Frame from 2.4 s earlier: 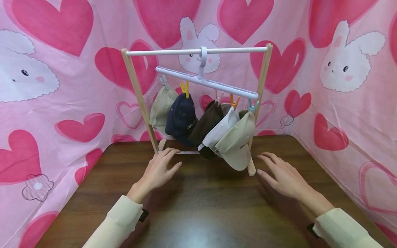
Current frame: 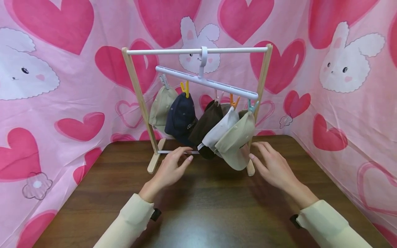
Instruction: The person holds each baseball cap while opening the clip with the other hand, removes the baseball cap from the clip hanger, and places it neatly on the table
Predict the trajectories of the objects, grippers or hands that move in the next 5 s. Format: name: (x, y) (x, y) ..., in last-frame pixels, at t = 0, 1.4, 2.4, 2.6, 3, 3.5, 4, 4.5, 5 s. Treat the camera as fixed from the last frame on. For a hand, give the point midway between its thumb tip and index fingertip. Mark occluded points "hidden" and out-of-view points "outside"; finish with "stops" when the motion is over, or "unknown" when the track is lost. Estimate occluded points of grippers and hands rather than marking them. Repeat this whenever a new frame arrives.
left hand: (192, 155) (203, 159) (211, 158) (212, 159) (213, 160) (214, 160) (216, 160) (218, 160) (220, 162)
right hand: (252, 151) (253, 141) (255, 133) (256, 133) (256, 130) (255, 126) (254, 123) (252, 122) (252, 119)

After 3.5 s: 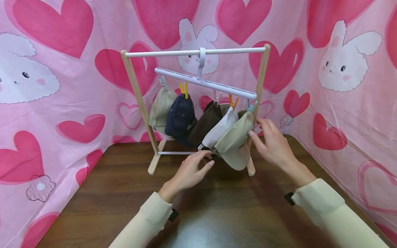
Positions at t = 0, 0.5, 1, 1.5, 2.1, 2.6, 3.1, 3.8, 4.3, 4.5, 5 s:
left hand: (214, 160) (216, 160) (217, 161) (219, 162) (221, 165) (223, 167) (226, 166) (228, 167) (227, 166) (227, 165) (228, 161)
right hand: (254, 126) (253, 123) (251, 122) (251, 119) (252, 115) (252, 112) stops

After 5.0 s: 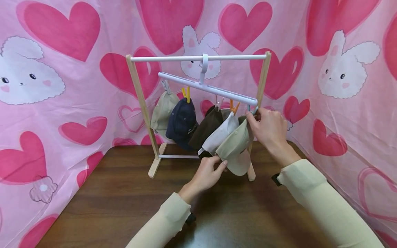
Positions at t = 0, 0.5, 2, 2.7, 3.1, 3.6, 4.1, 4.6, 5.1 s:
beige Colorado baseball cap: (236, 146) (237, 146) (238, 147) (237, 148) (237, 148) (236, 148) (235, 149) (235, 151) (235, 154)

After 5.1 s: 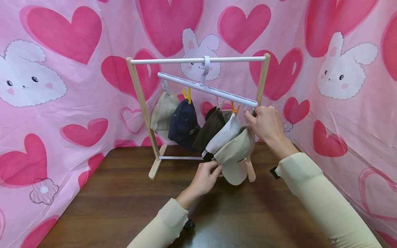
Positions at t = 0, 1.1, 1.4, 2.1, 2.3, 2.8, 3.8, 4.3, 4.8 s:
beige Colorado baseball cap: (235, 155) (238, 161) (239, 164) (242, 169) (243, 171) (244, 174) (246, 181) (248, 186) (249, 190)
teal clip: (252, 112) (255, 111) (256, 111) (258, 110) (258, 110) (262, 106) stops
left hand: (224, 169) (226, 173) (226, 176) (228, 181) (229, 182) (230, 184) (229, 189) (228, 193) (227, 199)
right hand: (251, 117) (253, 116) (254, 115) (256, 115) (256, 114) (260, 111) stops

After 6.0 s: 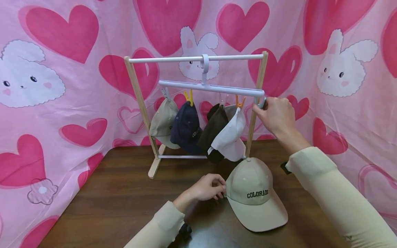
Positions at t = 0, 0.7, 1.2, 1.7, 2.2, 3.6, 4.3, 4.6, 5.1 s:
left hand: (226, 190) (226, 171) (225, 162) (224, 156) (227, 154) (226, 150) (222, 152) stops
right hand: (260, 109) (260, 111) (259, 112) (253, 114) (248, 113) (244, 109) (244, 106) (241, 105) (239, 106)

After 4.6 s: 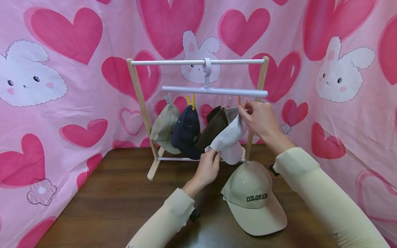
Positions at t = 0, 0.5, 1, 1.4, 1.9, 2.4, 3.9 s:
white baseball cap: (229, 138) (228, 139) (228, 139) (228, 140) (227, 140) (225, 140) (222, 142)
left hand: (222, 154) (221, 156) (222, 156) (221, 156) (220, 154) (218, 154) (213, 156)

